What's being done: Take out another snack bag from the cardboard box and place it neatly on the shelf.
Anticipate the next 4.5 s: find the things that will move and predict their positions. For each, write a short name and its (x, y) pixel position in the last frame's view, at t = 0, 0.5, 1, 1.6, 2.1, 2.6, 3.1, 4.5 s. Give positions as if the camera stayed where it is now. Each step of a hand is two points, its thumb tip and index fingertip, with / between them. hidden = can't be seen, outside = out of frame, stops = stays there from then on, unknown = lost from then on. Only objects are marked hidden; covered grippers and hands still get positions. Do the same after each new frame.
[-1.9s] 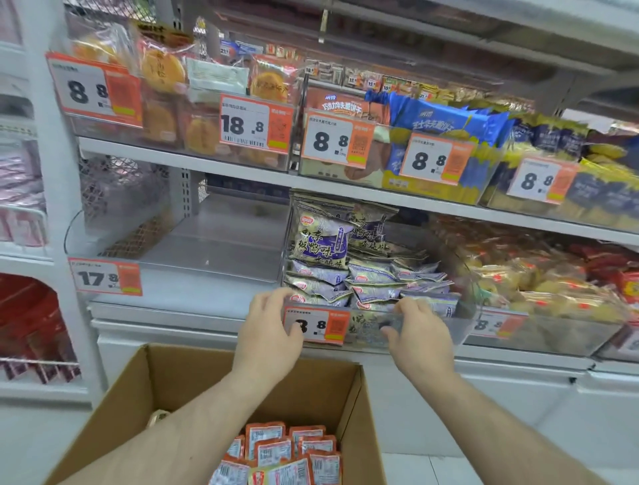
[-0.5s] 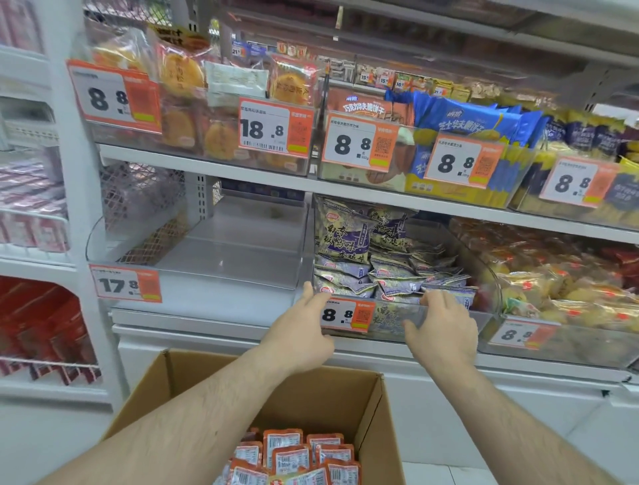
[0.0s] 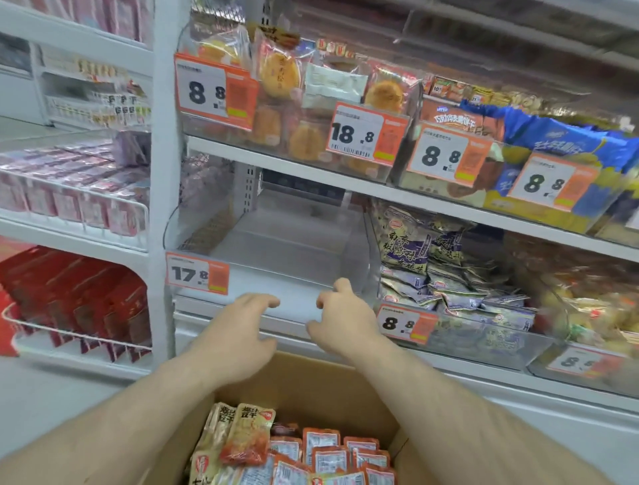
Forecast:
clear bin with 17.8 price tag: (275, 255) (276, 268) (285, 269) stops
yellow-orange tofu snack bag: (248, 435) (248, 435) (248, 435) (244, 431) (239, 414) (220, 417) (229, 405) hidden
yellow-orange tofu snack bag: hidden outside outside outside outside outside (317, 466) (256, 300)
left hand: (271, 331)/(279, 292) (253, 342)/(267, 300) (250, 378)/(268, 336) (235, 389)/(247, 369) (248, 392)/(235, 390) (241, 400)/(242, 387) (249, 378)/(256, 370) (240, 258)/(245, 271)
right hand: (311, 317)/(322, 304) (324, 319)/(338, 320) (317, 371)/(326, 350) (235, 432)/(270, 436) (239, 412)/(228, 409) outside (332, 414)/(317, 419) (265, 312)/(273, 309)

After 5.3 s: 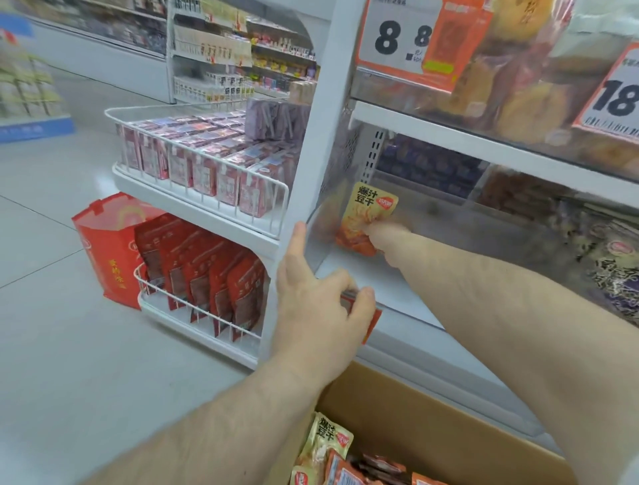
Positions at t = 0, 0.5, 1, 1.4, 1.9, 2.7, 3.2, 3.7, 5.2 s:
yellow-orange tofu snack bag: outside outside outside outside outside (358, 458) (360, 446) (424, 459) hidden
yellow-orange tofu snack bag: outside outside outside outside outside outside outside outside (370, 222)
left hand: (370, 288)/(359, 308) (370, 286)/(362, 311) (371, 285)/(368, 269) (394, 346)/(389, 337) outside/(402, 484) (358, 452)/(355, 429) (366, 435)/(370, 408) (417, 433)/(433, 458) (366, 332)/(360, 309)

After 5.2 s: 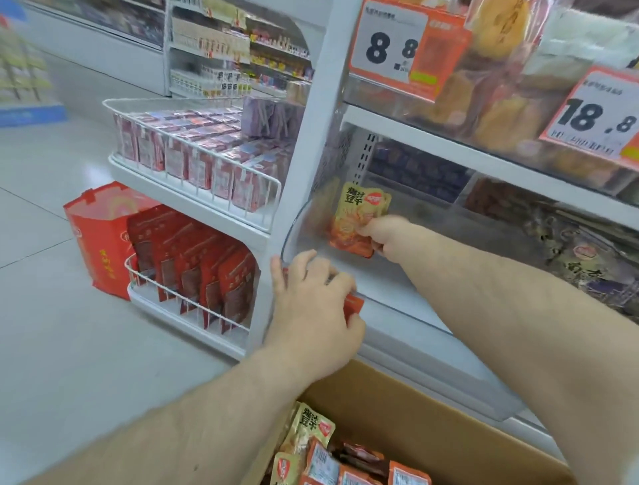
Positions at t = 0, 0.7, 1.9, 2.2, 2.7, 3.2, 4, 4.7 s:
yellow-orange tofu snack bag: outside outside outside outside outside (329, 434) (328, 449) hidden
yellow-orange tofu snack bag: outside outside outside outside outside outside outside (359, 437)
left hand: (349, 322)/(345, 301) (341, 325)/(346, 298) (353, 403)/(370, 379) (357, 446)/(369, 416) (357, 443)/(337, 427) (330, 436)/(324, 427) (322, 436)/(341, 424) (358, 434)/(378, 407)
right hand: (354, 232)/(362, 229) (347, 223)/(349, 226) (389, 375)/(386, 373) outside outside outside/(380, 468) outside outside

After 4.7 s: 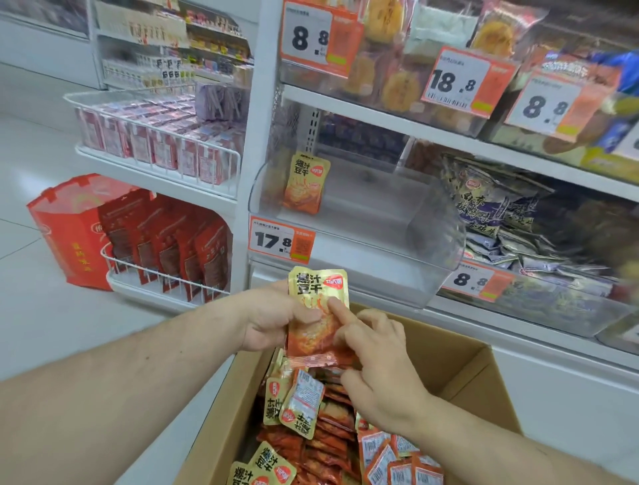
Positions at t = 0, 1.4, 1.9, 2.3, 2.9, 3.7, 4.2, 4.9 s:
yellow-orange tofu snack bag: (318, 316) (303, 185) stops
yellow-orange tofu snack bag: (303, 403) (303, 403) (303, 403) (303, 403) (303, 403) (316, 368) (282, 338) (302, 308)
yellow-orange tofu snack bag: (276, 398) (276, 398) (276, 398) (276, 398) (276, 398) (276, 398) (280, 401) (335, 316)
left hand: (319, 321)/(333, 305) (301, 225)/(301, 231) (302, 226)/(302, 232) (301, 227)/(301, 213) (315, 330)/(317, 325) (319, 367)/(315, 352) (279, 336)/(283, 332) (303, 326)/(317, 313)
right hand: (349, 371)/(335, 346) (302, 193)/(308, 188) (301, 190)/(300, 192) (317, 186)/(323, 192) (316, 376)/(318, 370) (330, 337)/(332, 345) (295, 415)/(298, 382) (347, 328)/(348, 335)

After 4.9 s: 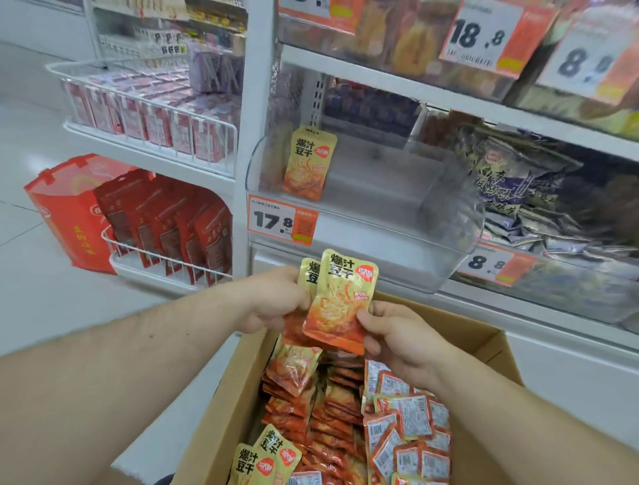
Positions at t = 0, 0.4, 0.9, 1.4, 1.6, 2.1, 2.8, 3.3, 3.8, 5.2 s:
yellow-orange tofu snack bag: (307, 292) (306, 265) hidden hidden hidden hidden hidden hidden hidden hidden
yellow-orange tofu snack bag: (340, 301) (334, 277) (348, 197) (305, 170) stops
yellow-orange tofu snack bag: hidden hidden hidden hidden hidden hidden hidden hidden (328, 331) (338, 292)
left hand: (306, 312)/(321, 298) (328, 291)/(340, 268) (322, 191)/(302, 174) (295, 222)/(297, 204) (296, 222)/(297, 208) (296, 224)/(299, 205) (315, 312)/(325, 307) (318, 331)/(321, 331) (332, 323)/(330, 329) (333, 297)/(346, 277)
right hand: (353, 314)/(354, 321) (349, 280)/(359, 280) (346, 205)/(345, 205) (293, 176)/(308, 171) (291, 176)/(310, 173) (296, 185)/(308, 182) (338, 299)/(345, 300) (354, 400)/(353, 396) (342, 346)/(344, 335) (360, 316)/(367, 303)

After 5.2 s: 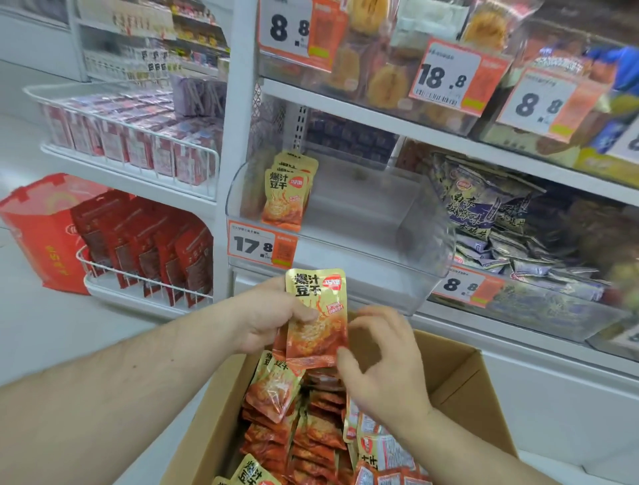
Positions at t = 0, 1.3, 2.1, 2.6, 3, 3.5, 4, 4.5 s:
yellow-orange tofu snack bag: (316, 317) (284, 197) (278, 196) (282, 208) stops
yellow-orange tofu snack bag: hidden hidden hidden (383, 443) (378, 449) (350, 392) (307, 377) (283, 365)
yellow-orange tofu snack bag: hidden hidden hidden outside outside outside outside (350, 356)
left hand: (312, 322)/(325, 301) (285, 258)/(294, 217) (285, 256)/(296, 213) (326, 325)/(330, 316) (343, 383)/(344, 370) (373, 360)/(353, 375) (312, 372)/(318, 361) (288, 314)/(301, 345)
right hand: (337, 342)/(345, 328) (283, 203)/(293, 202) (274, 212)/(287, 209) (338, 292)/(337, 297) (386, 446)/(380, 436) (340, 385)/(350, 386) (369, 472)/(363, 455) (375, 386)/(369, 370)

